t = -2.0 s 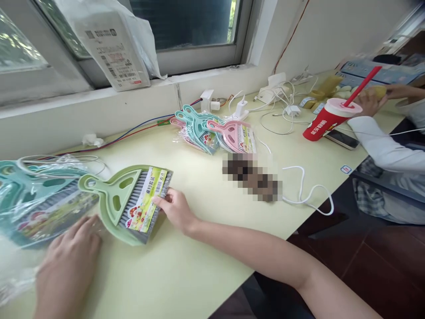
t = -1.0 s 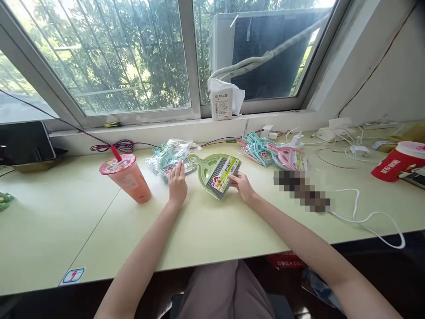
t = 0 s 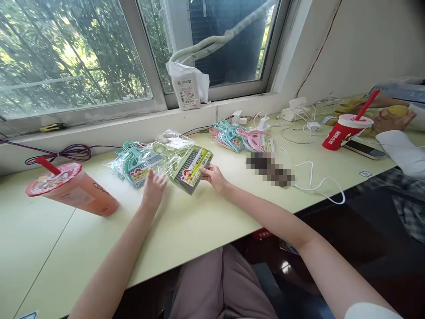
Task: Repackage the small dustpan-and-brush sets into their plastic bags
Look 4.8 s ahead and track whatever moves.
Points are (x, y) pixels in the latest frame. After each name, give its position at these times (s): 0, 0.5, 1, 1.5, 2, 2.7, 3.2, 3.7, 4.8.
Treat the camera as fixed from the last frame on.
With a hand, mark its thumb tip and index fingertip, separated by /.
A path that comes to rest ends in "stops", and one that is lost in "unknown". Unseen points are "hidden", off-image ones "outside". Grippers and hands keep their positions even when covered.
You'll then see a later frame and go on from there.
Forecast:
green dustpan and brush set: (188, 167) (186, 169) (190, 165) (190, 158) (193, 155) (189, 156) (187, 156) (185, 159) (191, 156)
clear plastic bag: (171, 147) (178, 152) (188, 158) (190, 161) (194, 157) (190, 156) (188, 157) (185, 160) (192, 158)
left hand: (152, 168)/(155, 163) (176, 175)/(181, 173) (188, 182)/(196, 177) (194, 176)/(195, 169) (194, 167)/(192, 162) (190, 169)/(188, 163) (186, 169)/(184, 162) (179, 171)/(179, 168) (190, 169)/(189, 163)
right hand: (198, 167)/(198, 168) (196, 170)/(198, 170) (200, 167)/(202, 167) (200, 163)/(200, 162) (202, 160)/(203, 158) (200, 159)/(200, 160) (201, 156)/(200, 161) (205, 158)/(205, 157) (210, 157)/(208, 157)

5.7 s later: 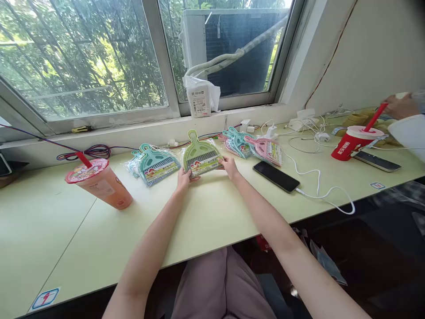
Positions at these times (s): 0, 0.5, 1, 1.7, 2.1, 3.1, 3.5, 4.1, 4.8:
green dustpan and brush set: (201, 157) (202, 156) (197, 159) (196, 160) (209, 161) (211, 153) stops
clear plastic bag: (202, 159) (202, 157) (198, 161) (197, 161) (209, 161) (211, 153) stops
teal dustpan: (157, 164) (157, 164) (157, 164) (157, 164) (157, 164) (157, 164) (160, 162) (170, 151) hidden
teal hand brush: (157, 164) (157, 164) (157, 164) (157, 164) (157, 164) (157, 164) (161, 162) (171, 151) hidden
colorful paper label card: (161, 170) (161, 170) (161, 170) (161, 170) (161, 170) (161, 170) (167, 169) (175, 153) hidden
clear plastic bag: (157, 166) (157, 166) (157, 166) (157, 166) (157, 166) (157, 166) (161, 163) (170, 152) hidden
left hand: (191, 170)/(190, 166) (197, 166)/(190, 166) (193, 166)/(191, 167) (192, 163)/(193, 167) (159, 169)/(153, 164) (152, 172)/(142, 171) (152, 169)/(146, 166) (164, 167)/(163, 161) unknown
right hand: (217, 159)/(215, 159) (209, 163)/(214, 161) (216, 158)/(215, 159) (209, 165)/(208, 166) (217, 161)/(216, 162) (212, 172)/(209, 169) (212, 172)/(208, 171) (211, 171)/(208, 172) (211, 168)/(207, 166)

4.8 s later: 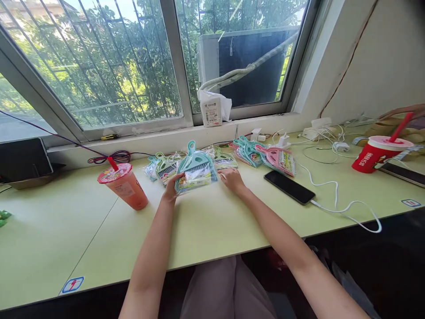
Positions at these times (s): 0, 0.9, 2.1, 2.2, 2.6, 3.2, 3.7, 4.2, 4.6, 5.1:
teal dustpan: hidden (196, 166) (207, 171) (207, 170) (209, 172) (214, 165) (215, 165) (214, 166) (208, 170) (188, 163)
teal hand brush: hidden (198, 166) (208, 170) (208, 170) (210, 171) (215, 165) (216, 165) (214, 166) (209, 169) (191, 166)
colorful paper label card: hidden (203, 174) (213, 175) (213, 175) (215, 176) (219, 170) (220, 170) (219, 171) (213, 175) (211, 208)
clear plastic bag: hidden (198, 168) (207, 172) (205, 170) (183, 159) (173, 156) (156, 167) (162, 166) stops
right hand: (222, 175)/(218, 173) (214, 174)/(214, 179) (219, 169)/(220, 170) (218, 169)/(219, 169) (219, 168)/(221, 167) (228, 165)/(228, 163) (228, 165)/(229, 164) (226, 165)/(227, 164) (221, 168)/(222, 167) (218, 185)/(215, 174)

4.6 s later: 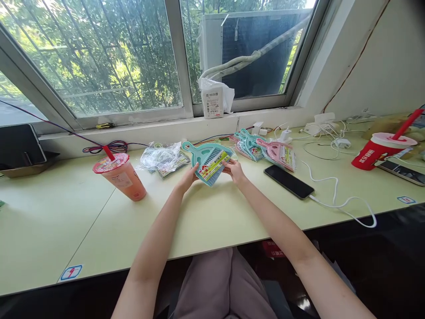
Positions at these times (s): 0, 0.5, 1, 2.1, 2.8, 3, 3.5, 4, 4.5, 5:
teal dustpan: (209, 162) (187, 155) (213, 157) (196, 160) (202, 181) (202, 182) (197, 182) (216, 176) (217, 180) (216, 173)
teal hand brush: (209, 161) (190, 157) (217, 155) (233, 157) (233, 186) (235, 186) (225, 183) (215, 175) (217, 179) (216, 174)
colorful paper label card: (214, 167) (213, 201) stops
left hand: (199, 162)/(204, 165) (175, 158)/(176, 155) (210, 168)/(206, 164) (179, 155)/(183, 164) (194, 169)/(193, 173) (194, 169)/(193, 173) (195, 168)/(192, 171) (214, 169)/(214, 163) (213, 168)/(214, 167) (208, 171)/(210, 169)
right hand: (221, 160)/(222, 160) (217, 177)/(214, 167) (213, 167)/(216, 160) (231, 151)/(233, 157) (227, 177)/(232, 178) (227, 178)/(232, 178) (218, 172)/(224, 173) (215, 166)/(218, 168) (218, 165)/(219, 164) (223, 156)/(220, 160)

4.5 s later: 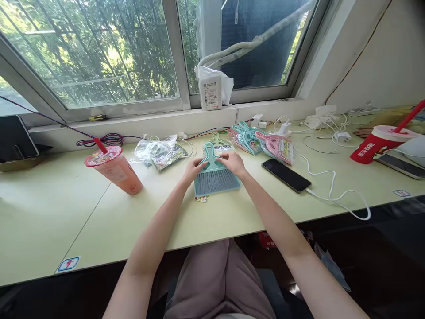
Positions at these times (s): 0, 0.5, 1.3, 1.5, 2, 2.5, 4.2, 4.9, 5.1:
teal dustpan: (214, 174) (213, 167) (196, 154) (199, 156) (204, 156) (202, 154) (211, 155) (209, 161) (207, 162)
teal hand brush: (214, 173) (213, 168) (198, 156) (200, 157) (205, 156) (202, 154) (212, 155) (210, 161) (207, 161)
colorful paper label card: (202, 199) (202, 199) (206, 191) (206, 171) (210, 165) (207, 160) (217, 158) (216, 162) (214, 163)
clear plastic bag: (155, 149) (155, 149) (155, 149) (155, 149) (155, 149) (155, 149) (167, 150) stops
left hand: (210, 162)/(211, 161) (205, 165)/(207, 163) (188, 156)/(189, 153) (193, 158)/(194, 154) (202, 167)/(198, 154) (198, 161)/(195, 152) (161, 154)/(161, 159) (155, 158)/(158, 152) (155, 157)/(159, 153)
right hand: (216, 159)/(216, 158) (220, 150)/(218, 153) (212, 182)/(213, 178) (214, 160)/(217, 159) (219, 154)/(223, 152) (210, 158)/(211, 159) (222, 157)/(222, 155) (220, 162)/(219, 160) (219, 162)/(218, 160)

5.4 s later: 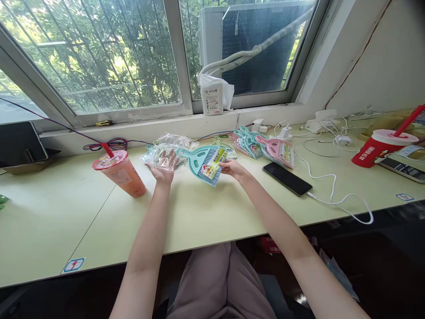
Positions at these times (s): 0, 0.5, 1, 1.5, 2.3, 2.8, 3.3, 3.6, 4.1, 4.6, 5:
teal dustpan: (207, 163) (206, 161) (211, 152) (208, 153) (213, 152) (207, 152) (213, 148) (210, 151) (210, 152) (197, 151) (206, 158)
teal hand brush: (207, 162) (208, 160) (211, 152) (209, 153) (214, 152) (208, 151) (214, 147) (210, 150) (211, 151) (197, 150) (206, 157)
colorful paper label card: (214, 164) (214, 163) (215, 158) (213, 160) (218, 161) (213, 158) (219, 153) (215, 158) (217, 158) (202, 157) (209, 165)
clear plastic bag: (171, 152) (190, 144) (209, 144) (208, 147) (214, 149) (209, 148) (215, 146) (211, 149) (212, 151) (202, 155) (206, 159)
left hand: (147, 158)/(165, 151) (190, 160)/(187, 149) (203, 160)/(210, 157) (200, 157)/(203, 156) (213, 167)/(208, 159) (208, 164)/(203, 156) (217, 167)/(218, 162) (204, 158)/(200, 154) (212, 163)/(208, 159) (192, 162)/(189, 158) (201, 170)/(200, 165)
right hand: (218, 164)/(217, 163) (217, 164)/(218, 163) (219, 159)/(220, 159) (215, 160)/(217, 160) (228, 152)/(225, 157) (218, 156)/(218, 155) (224, 154)/(225, 152) (219, 156)/(221, 154) (221, 157)/(221, 154) (230, 156)/(218, 150) (221, 155)/(221, 157)

